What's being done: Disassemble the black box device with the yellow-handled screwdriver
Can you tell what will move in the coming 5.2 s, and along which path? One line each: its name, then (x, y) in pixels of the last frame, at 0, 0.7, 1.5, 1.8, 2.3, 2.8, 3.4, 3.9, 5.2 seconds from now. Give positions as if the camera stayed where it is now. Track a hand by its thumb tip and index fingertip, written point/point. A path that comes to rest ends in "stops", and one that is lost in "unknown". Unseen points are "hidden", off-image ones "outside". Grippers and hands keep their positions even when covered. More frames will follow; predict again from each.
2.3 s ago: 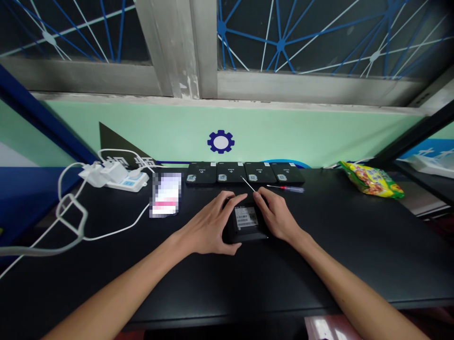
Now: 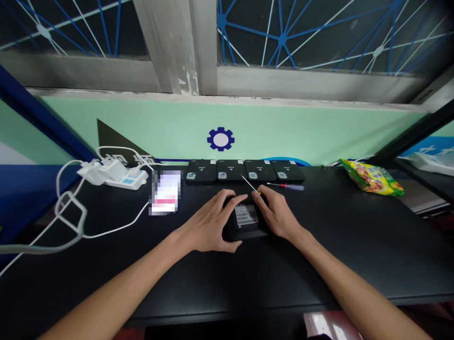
right hand: (254, 192)/(261, 205) (254, 193)/(262, 206) (254, 193)/(262, 205) (254, 193)/(262, 205) (254, 193)/(262, 205) (253, 193)/(261, 206) (254, 193)/(260, 205) (255, 192)/(261, 205) (261, 187)/(263, 201)

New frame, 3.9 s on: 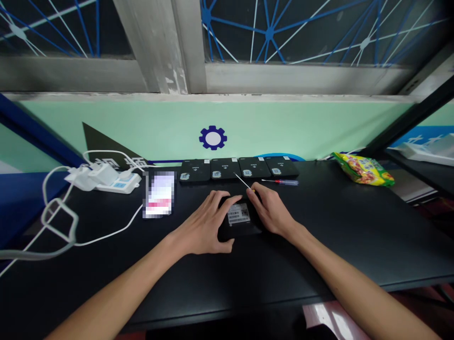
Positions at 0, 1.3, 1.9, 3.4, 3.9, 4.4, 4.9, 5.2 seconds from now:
black box device with white label: (240, 216) (236, 218) (234, 216) (236, 225) stops
yellow-handled screwdriver: (253, 191) (255, 188) (259, 183) (270, 186) (272, 186) (271, 186) stops
left hand: (231, 239)/(244, 199) (240, 239)/(246, 201) (242, 237)/(242, 200) (242, 237)/(249, 209) stops
right hand: (248, 190)/(255, 202) (254, 185)/(257, 199) (260, 184)/(263, 179) (287, 163)/(277, 183) (289, 164)/(278, 185) (289, 164)/(277, 184) stops

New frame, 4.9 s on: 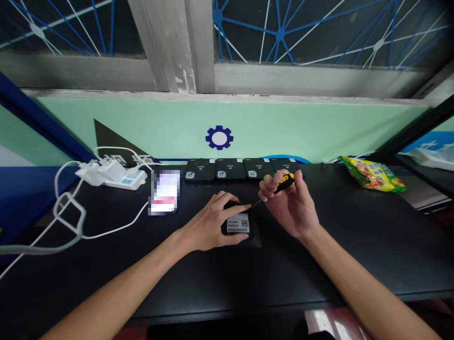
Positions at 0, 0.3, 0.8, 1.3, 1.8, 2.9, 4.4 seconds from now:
yellow-handled screwdriver: (275, 189) (275, 189) (274, 190) (265, 187) (267, 191) (261, 197) (262, 195)
left hand: (247, 238)/(254, 208) (247, 238)/(254, 208) (247, 238)/(253, 208) (246, 240)/(251, 209) (245, 239)/(253, 210) (245, 230)/(250, 208) (245, 227)/(253, 209)
right hand: (296, 167)/(281, 187) (296, 166)/(281, 185) (294, 169)/(279, 188) (275, 166)/(264, 187) (277, 171)/(261, 197) (265, 185)/(260, 189) (269, 175)/(259, 196)

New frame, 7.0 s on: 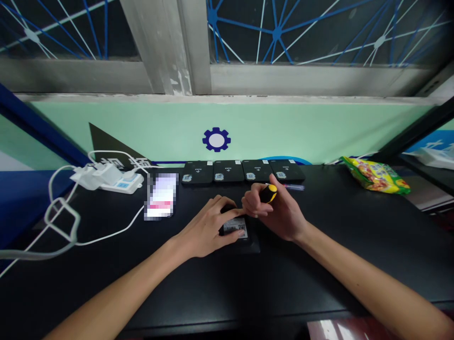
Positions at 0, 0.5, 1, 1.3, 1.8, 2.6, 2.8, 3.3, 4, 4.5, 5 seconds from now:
yellow-handled screwdriver: (263, 197) (263, 198) (263, 197) (268, 198) (270, 196) (254, 203) (253, 203) (253, 205) (252, 204) (251, 205) (250, 208)
left hand: (243, 232)/(251, 214) (242, 233)/(250, 215) (242, 233)/(250, 215) (242, 233)/(251, 213) (244, 225)/(242, 224) (227, 207)/(233, 206) (221, 199)/(226, 197) (214, 195)/(219, 194) (209, 194)/(219, 191) (210, 198)/(219, 196) (214, 196)/(221, 194)
right hand: (271, 171)/(259, 206) (270, 174)/(258, 206) (273, 171)/(255, 205) (285, 164)/(272, 202) (286, 162)/(278, 196) (258, 180)/(248, 190) (259, 180)/(248, 191) (259, 179)/(248, 193) (257, 180)/(248, 193) (255, 182)/(247, 196) (251, 185)/(244, 200)

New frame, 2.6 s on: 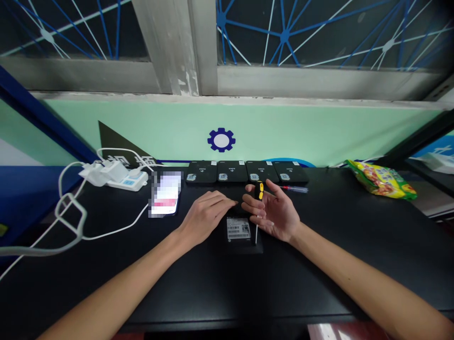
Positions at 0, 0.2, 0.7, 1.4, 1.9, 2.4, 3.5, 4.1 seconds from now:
black box device with white label: (240, 230) (240, 230) (240, 230) (240, 230) (240, 230) (240, 230) (242, 239) (243, 243)
yellow-handled screwdriver: (258, 203) (257, 203) (257, 205) (257, 204) (255, 205) (254, 208) (256, 207) (272, 201)
left hand: (231, 206)/(237, 205) (225, 198)/(230, 197) (218, 194)/(223, 194) (213, 193)/(223, 190) (214, 197)/(222, 196) (218, 196)/(225, 193) (243, 233)/(248, 217) (247, 235)/(246, 214)
right hand: (262, 181)/(252, 190) (263, 180)/(252, 191) (263, 180)/(253, 192) (262, 180)/(253, 193) (260, 182)/(251, 196) (255, 185)/(249, 200) (259, 182)/(250, 198) (275, 171)/(283, 199)

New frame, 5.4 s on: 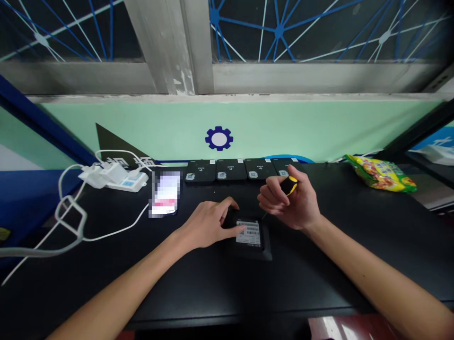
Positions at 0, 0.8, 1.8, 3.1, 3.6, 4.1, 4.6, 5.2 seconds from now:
yellow-handled screwdriver: (280, 194) (273, 197) (272, 195) (273, 195) (271, 196) (271, 196) (268, 198) (267, 199)
right hand: (290, 160)/(292, 203) (269, 176)/(276, 196) (269, 169)/(276, 203) (275, 172)/(268, 196) (279, 166)/(266, 198) (277, 168)/(263, 202) (276, 170)/(258, 206) (276, 172)/(256, 210)

